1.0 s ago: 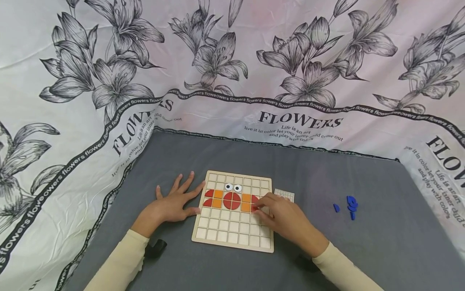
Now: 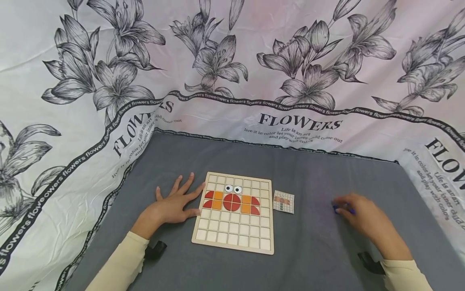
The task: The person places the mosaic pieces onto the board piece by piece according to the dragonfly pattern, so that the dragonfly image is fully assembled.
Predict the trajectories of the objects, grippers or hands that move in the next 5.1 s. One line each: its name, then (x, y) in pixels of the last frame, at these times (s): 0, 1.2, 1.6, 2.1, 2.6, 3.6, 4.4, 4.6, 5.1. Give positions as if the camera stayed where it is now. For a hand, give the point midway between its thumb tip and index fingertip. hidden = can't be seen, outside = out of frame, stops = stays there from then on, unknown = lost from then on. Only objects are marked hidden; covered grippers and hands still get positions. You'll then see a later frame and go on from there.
blue semicircle mosaic piece: (336, 209) (334, 209) (315, 202) hidden hidden hidden (228, 217) stops
right hand: (337, 205) (338, 208) (318, 202) (272, 202) (237, 213) (231, 219) (235, 220) (235, 220) (239, 219)

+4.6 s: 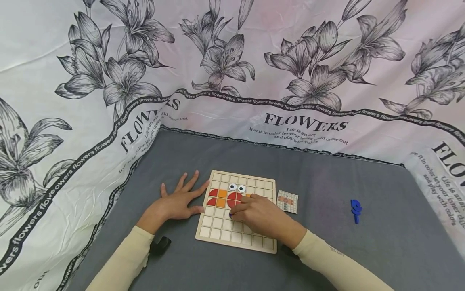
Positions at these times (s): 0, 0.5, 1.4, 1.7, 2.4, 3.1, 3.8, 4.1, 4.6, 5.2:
blue semicircle mosaic piece: (356, 213) (356, 213) hidden hidden hidden (355, 208) (331, 202) (301, 201) (260, 206) (240, 213)
right hand: (239, 218) (243, 218) (309, 194) (344, 197) (357, 216) (354, 208) (332, 203) (301, 201) (261, 208) (242, 213)

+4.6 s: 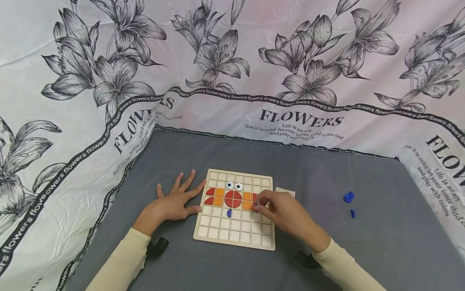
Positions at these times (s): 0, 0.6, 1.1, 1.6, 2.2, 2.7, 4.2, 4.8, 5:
blue semicircle mosaic piece: (257, 205) (238, 212) stops
right hand: (259, 206) (239, 211) (237, 211) (235, 211) (240, 209) (241, 209) (334, 189) (352, 194) (350, 197)

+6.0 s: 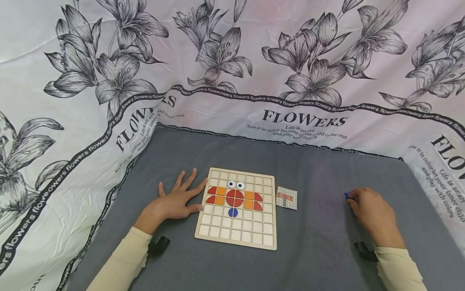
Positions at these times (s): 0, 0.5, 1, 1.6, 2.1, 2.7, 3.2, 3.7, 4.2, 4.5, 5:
blue semicircle mosaic piece: (348, 197) (341, 196) (340, 197) (318, 196) (278, 202) (243, 211) (228, 224) stops
right hand: (350, 199) (345, 199) (345, 200) (321, 195) (283, 200) (247, 209) (232, 221) (232, 224) (231, 224) (232, 225) (240, 216)

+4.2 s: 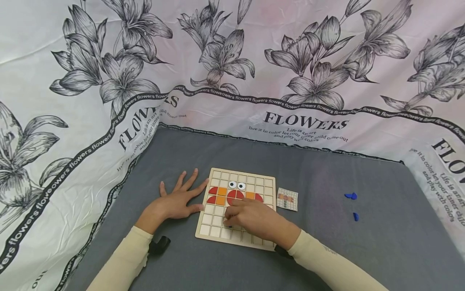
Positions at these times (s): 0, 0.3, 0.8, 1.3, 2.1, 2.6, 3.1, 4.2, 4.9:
blue semicircle mosaic piece: (354, 196) (354, 196) (354, 196) (354, 196) (355, 195) (355, 194) (354, 194) (357, 194) (322, 193)
right hand: (231, 224) (232, 226) (240, 216) (271, 202) (333, 187) (354, 194) (354, 196) (357, 194) (326, 192)

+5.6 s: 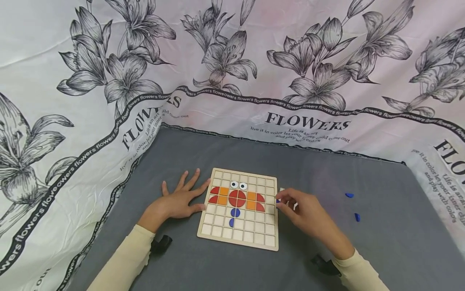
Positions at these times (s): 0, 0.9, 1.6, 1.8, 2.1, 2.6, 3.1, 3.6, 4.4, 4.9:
blue semicircle mosaic piece: (278, 200) (244, 221) (241, 224) (241, 223) (240, 223) stops
right hand: (279, 201) (246, 222) (242, 224) (242, 224) (242, 224) (244, 226) (240, 225) (240, 225) (252, 216) (290, 201)

